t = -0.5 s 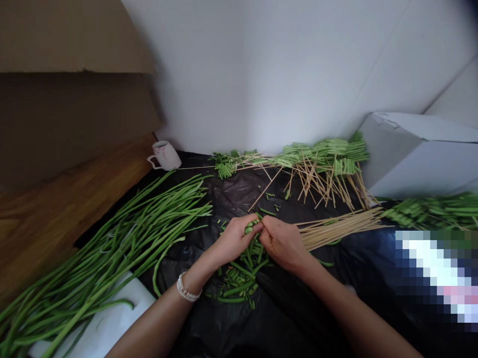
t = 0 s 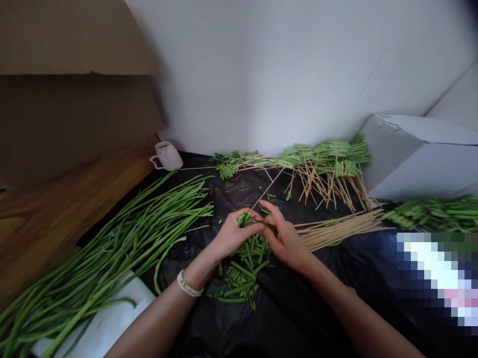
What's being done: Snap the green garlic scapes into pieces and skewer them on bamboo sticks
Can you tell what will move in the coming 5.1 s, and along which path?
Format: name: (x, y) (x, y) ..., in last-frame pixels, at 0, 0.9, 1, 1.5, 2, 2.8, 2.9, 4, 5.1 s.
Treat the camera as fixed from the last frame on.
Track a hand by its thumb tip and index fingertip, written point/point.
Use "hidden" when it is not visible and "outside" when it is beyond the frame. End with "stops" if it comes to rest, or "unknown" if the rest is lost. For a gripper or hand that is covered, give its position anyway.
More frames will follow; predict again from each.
handful of snapped scape pieces: (243, 219) (248, 225) (248, 225) (241, 220) (248, 225) (250, 224) (245, 221) (248, 221) (233, 209)
left hand: (265, 223)/(259, 221) (259, 223)/(262, 225) (260, 224)/(260, 229) (260, 223)/(259, 232) (264, 239)/(266, 206) (268, 240)/(265, 211) (263, 225)/(263, 224) (264, 222)/(262, 224) (250, 208)/(247, 210)
right hand: (262, 228)/(260, 203) (267, 225)/(263, 222) (266, 227)/(262, 228) (270, 223)/(261, 227) (267, 224)/(264, 217) (263, 229)/(262, 229) (265, 225)/(264, 225) (269, 224)/(269, 236) (266, 223)/(262, 221)

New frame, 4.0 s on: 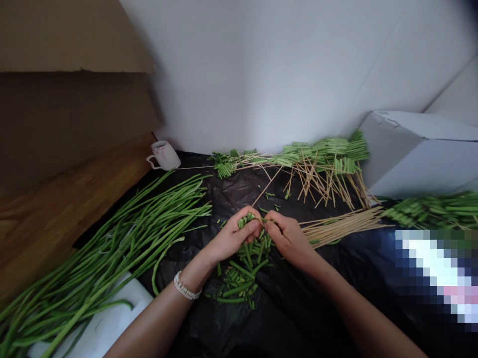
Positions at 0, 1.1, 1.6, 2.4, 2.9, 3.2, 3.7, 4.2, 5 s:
handful of snapped scape pieces: (246, 221) (231, 208) (251, 228) (244, 224) (241, 219) (243, 219) (226, 206) (247, 228) (243, 221)
left hand: (262, 222)/(260, 223) (248, 207)/(245, 209) (259, 229)/(254, 229) (260, 223)/(255, 234) (255, 215)/(254, 225) (260, 219)/(260, 217) (241, 201)/(243, 206) (260, 227)/(258, 230) (259, 221)/(257, 230)
right hand: (268, 224)/(267, 235) (265, 223)/(260, 220) (265, 226)/(264, 227) (263, 225)/(256, 232) (264, 219)/(259, 227) (264, 223)/(258, 206) (266, 222)/(262, 222) (265, 228)/(262, 232) (263, 223)/(261, 236)

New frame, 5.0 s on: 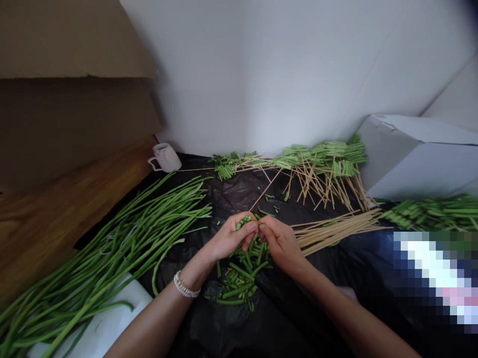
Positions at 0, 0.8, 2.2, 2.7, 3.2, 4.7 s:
handful of snapped scape pieces: (243, 223) (236, 216) (235, 212) (231, 211) (233, 211) (231, 217)
left hand: (258, 223)/(256, 231) (255, 217)/(252, 218) (251, 213)/(251, 218) (249, 210)/(247, 211) (247, 208)/(250, 217) (234, 202)/(236, 205)
right hand: (262, 225)/(260, 237) (257, 227)/(254, 209) (262, 222)/(255, 208) (267, 213)/(258, 221) (262, 226)/(259, 230) (268, 221)/(271, 234)

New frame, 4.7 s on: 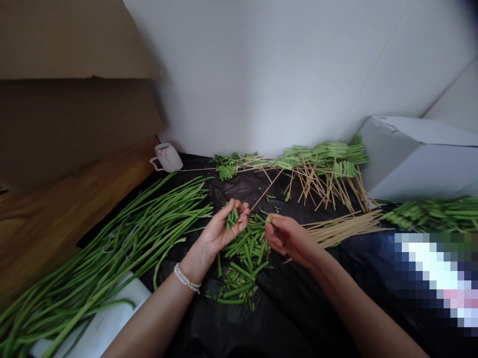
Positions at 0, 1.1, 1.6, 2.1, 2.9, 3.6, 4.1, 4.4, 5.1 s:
long pale green garlic scape: hidden hidden hidden hidden hidden (242, 193) (257, 190) (254, 162) (336, 172)
long curved green garlic scapes: hidden hidden hidden hidden hidden (240, 207) (262, 198) (255, 180) (308, 186)
left hand: (235, 202)/(237, 205) (249, 218)/(253, 213) (246, 219)/(247, 213) (175, 239)/(176, 228) (146, 211)/(142, 216) (245, 193)/(221, 188) (241, 191)/(234, 187) (190, 165)/(174, 168) (274, 189)/(270, 197)
right hand: (269, 220)/(271, 234) (256, 273)/(247, 272) (255, 277)/(246, 279) (255, 276)/(247, 280) (253, 273)/(247, 278) (267, 222)/(275, 210) (293, 208)/(290, 203) (307, 190)/(302, 196) (293, 193)/(284, 200)

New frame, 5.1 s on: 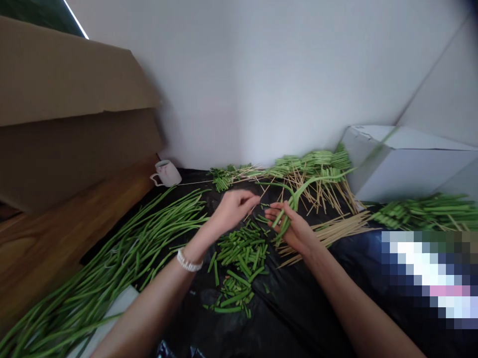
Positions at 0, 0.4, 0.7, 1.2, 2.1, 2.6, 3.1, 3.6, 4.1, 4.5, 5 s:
long pale green garlic scape: (317, 179) (299, 186) (291, 187) (288, 190) (290, 193) (295, 194) (292, 195) (287, 206) (290, 208) (292, 209) (292, 204)
long curved green garlic scapes: (292, 193) (284, 193) (318, 201) (315, 206) (307, 217) stops
left hand: (263, 197)/(261, 205) (261, 223)/(261, 230) (241, 214)/(244, 218) (245, 222)/(249, 221) (257, 237)/(256, 249) (249, 215)/(248, 229) (256, 224)/(255, 233) (256, 233)/(260, 246) (253, 220)/(252, 229) (245, 220)/(241, 233) (254, 225)/(254, 234)
right hand: (283, 200)/(274, 207) (275, 204)/(265, 212) (305, 193)/(307, 194) (305, 197)/(307, 189) (261, 219)/(261, 220) (267, 215)/(267, 216) (258, 225)/(257, 226) (269, 213)/(270, 217) (271, 210)/(267, 212) (271, 208)/(267, 211) (261, 220)/(259, 228)

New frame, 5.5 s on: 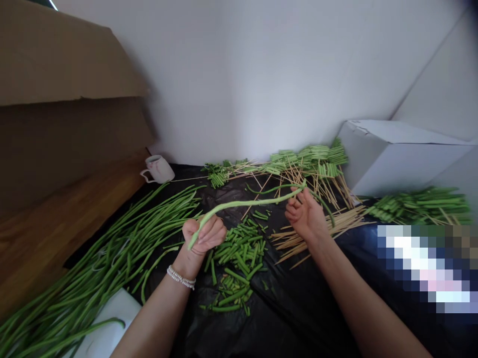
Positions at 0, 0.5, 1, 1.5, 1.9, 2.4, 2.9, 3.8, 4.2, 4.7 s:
long pale green garlic scape: (250, 203) (237, 196) (281, 210) (297, 237) (300, 264) (304, 238) (296, 222) (286, 207) (289, 212) (288, 213)
left hand: (201, 222)/(198, 239) (202, 210)/(199, 223) (249, 234)/(260, 244) (249, 228)/(249, 237) (250, 230)/(252, 233) (251, 222)/(247, 231) (255, 225)/(246, 235) (256, 230)/(257, 239) (255, 229)/(256, 242) (254, 232)/(251, 241)
right hand: (302, 187)/(294, 192) (288, 196)/(288, 213) (279, 212)/(268, 205) (256, 227)/(253, 219) (253, 229)/(255, 229) (258, 221)/(261, 226) (264, 217)/(264, 218) (251, 227)/(257, 228) (253, 223)/(260, 228) (256, 223)/(261, 229)

